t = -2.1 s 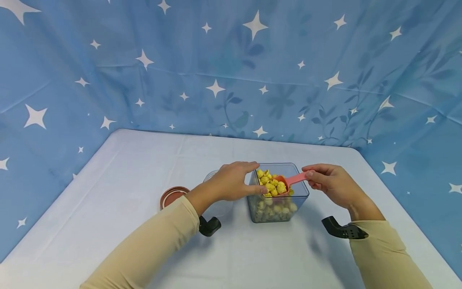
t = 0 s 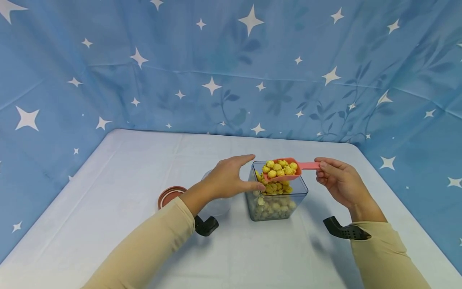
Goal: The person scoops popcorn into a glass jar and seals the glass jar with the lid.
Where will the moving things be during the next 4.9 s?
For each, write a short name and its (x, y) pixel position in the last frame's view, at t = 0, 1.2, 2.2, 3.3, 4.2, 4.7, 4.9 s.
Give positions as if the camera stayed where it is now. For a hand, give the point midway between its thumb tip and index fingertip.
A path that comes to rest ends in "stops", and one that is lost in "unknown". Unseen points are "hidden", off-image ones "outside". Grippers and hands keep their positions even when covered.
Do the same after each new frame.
pink plastic scoop: (290, 169) (257, 168) (242, 169) (289, 161) (298, 166) (294, 168) (288, 172)
left hand: (263, 172) (226, 182) (225, 182) (232, 172) (266, 175) unknown
right hand: (322, 163) (290, 158) (269, 153) (322, 148) (314, 150) (298, 152) (299, 154)

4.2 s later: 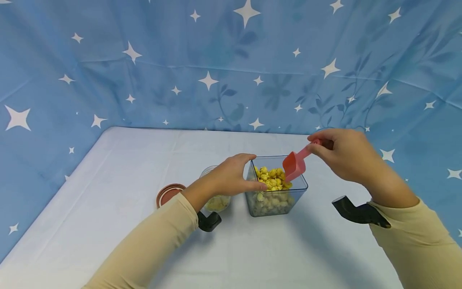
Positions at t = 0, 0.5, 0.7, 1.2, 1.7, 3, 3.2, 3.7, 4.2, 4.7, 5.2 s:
pink plastic scoop: (297, 162) (293, 164) (287, 168) (285, 170) (284, 172) (282, 171) (284, 168) (279, 171) (283, 170) stops
right hand: (313, 146) (297, 147) (298, 150) (301, 153) (305, 155) (305, 159) (310, 157) (305, 160) (311, 160) stops

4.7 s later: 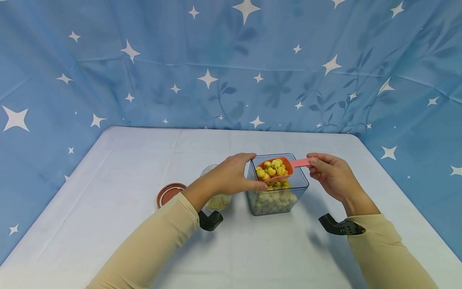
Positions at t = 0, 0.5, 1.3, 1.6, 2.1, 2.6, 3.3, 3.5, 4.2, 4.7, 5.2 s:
pink plastic scoop: (283, 169) (285, 166) (287, 164) (289, 157) (269, 154) (253, 160) (241, 165) (241, 164) (243, 163) (272, 158) (296, 163)
right hand: (311, 158) (313, 157) (315, 156) (318, 151) (302, 146) (284, 147) (269, 148) (269, 148) (272, 147) (302, 140) (326, 145)

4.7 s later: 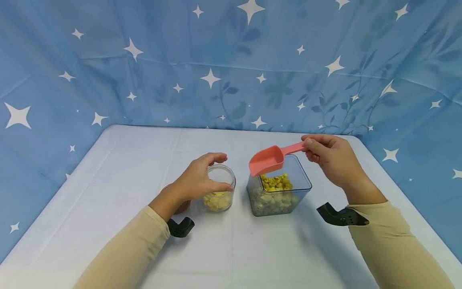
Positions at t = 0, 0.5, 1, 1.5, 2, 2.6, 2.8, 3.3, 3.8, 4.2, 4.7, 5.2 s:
pink plastic scoop: (275, 158) (299, 164) (296, 174) (285, 180) (283, 180) (282, 175) (284, 173) (288, 171) (291, 167) (296, 162) (290, 159) (270, 163)
left hand: (233, 172) (253, 166) (268, 171) stops
right hand: (305, 141) (329, 146) (317, 153) (308, 167) (307, 169) (309, 165) (311, 164) (317, 163) (321, 161) (326, 157) (322, 153) (303, 152)

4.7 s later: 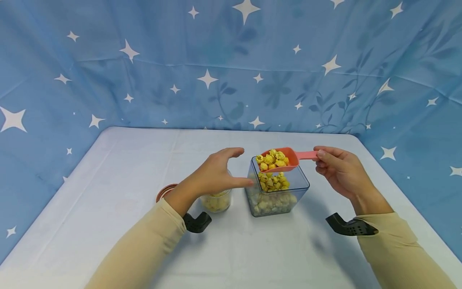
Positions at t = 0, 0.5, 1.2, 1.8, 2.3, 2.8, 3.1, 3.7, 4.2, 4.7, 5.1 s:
pink plastic scoop: (287, 159) (267, 162) (245, 168) (244, 165) (250, 162) (273, 157) (292, 160) (293, 164) (282, 173) (277, 176) (275, 175)
left hand: (252, 166) (228, 173) (226, 177) (226, 177) (226, 176) (232, 167) (248, 162) (268, 169) stops
right hand: (319, 152) (300, 152) (277, 151) (274, 149) (281, 147) (306, 143) (325, 147) (319, 149) (301, 158) (299, 162) (298, 163)

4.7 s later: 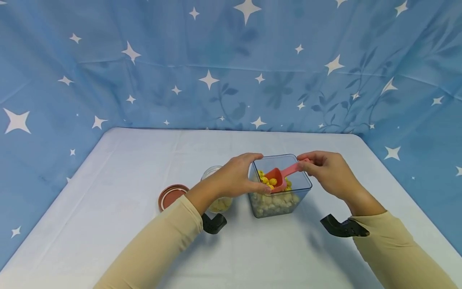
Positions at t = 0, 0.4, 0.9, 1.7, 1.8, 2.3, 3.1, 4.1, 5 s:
pink plastic scoop: (279, 177) (277, 176) (280, 175) (282, 167) (283, 167) (281, 166) (286, 177) (285, 170) (287, 174)
right hand: (301, 163) (300, 164) (306, 160) (311, 158) stops

